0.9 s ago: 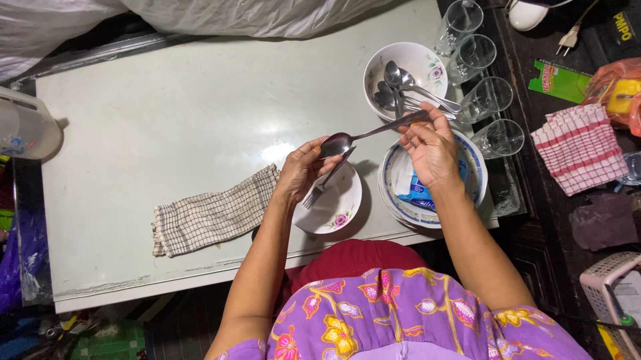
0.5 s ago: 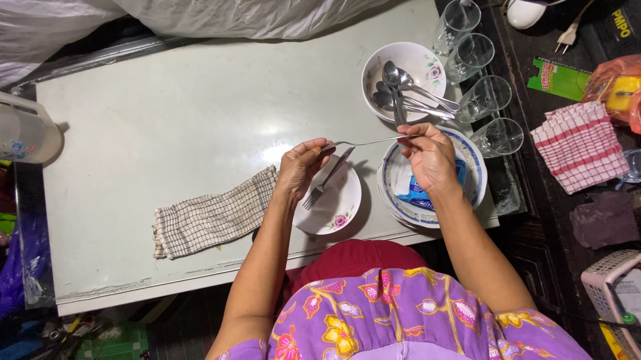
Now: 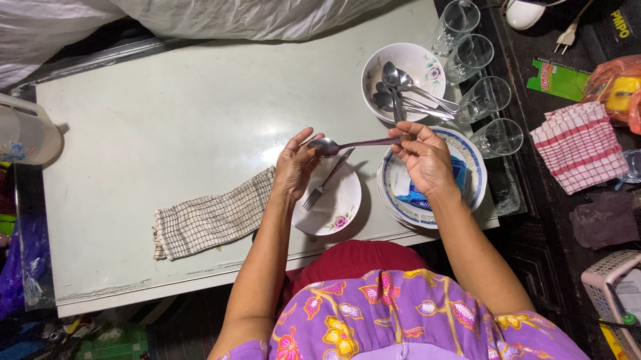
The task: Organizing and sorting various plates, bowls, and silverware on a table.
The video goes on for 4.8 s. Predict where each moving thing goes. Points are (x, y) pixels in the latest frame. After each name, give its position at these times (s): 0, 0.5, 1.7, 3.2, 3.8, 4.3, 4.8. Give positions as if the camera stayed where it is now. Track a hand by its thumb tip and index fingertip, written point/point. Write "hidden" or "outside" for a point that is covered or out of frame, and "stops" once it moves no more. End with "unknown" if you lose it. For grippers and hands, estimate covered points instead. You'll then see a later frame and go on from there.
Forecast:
metal spoon: (361, 144) (359, 146) (358, 151) (417, 81) (422, 77) stops
metal fork: (327, 179) (327, 179) (327, 179) (327, 179) (327, 179) (326, 178) (361, 147)
left hand: (313, 152)/(309, 129) (312, 152)/(308, 127) (312, 145)/(311, 129) (369, 73)/(365, 67) (359, 87)/(363, 75) (319, 150)/(322, 137) (327, 163)/(336, 150)
right hand: (406, 144)/(401, 124) (401, 149)/(397, 124) (398, 153)/(392, 131) (443, 90)/(454, 70) (445, 93)/(454, 72) (346, 157)/(344, 145) (397, 122)/(392, 114)

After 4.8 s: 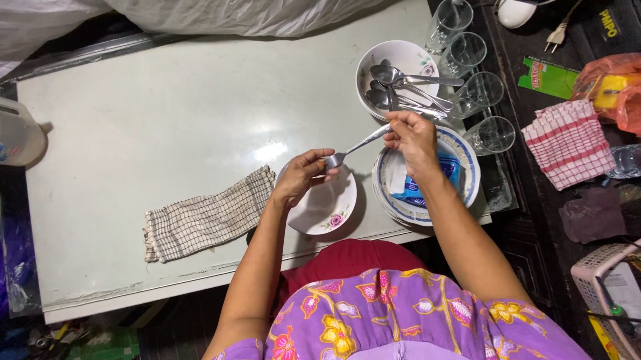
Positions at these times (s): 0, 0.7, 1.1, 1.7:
metal fork: (358, 146) (356, 135) (353, 132) (351, 145)
left hand: (324, 163)/(332, 150) (309, 140)/(320, 132) (304, 134)/(316, 128) (310, 139)/(311, 124)
right hand: (394, 121)/(389, 113) (406, 124)/(398, 117) (408, 127)/(398, 123) (399, 139)/(394, 126)

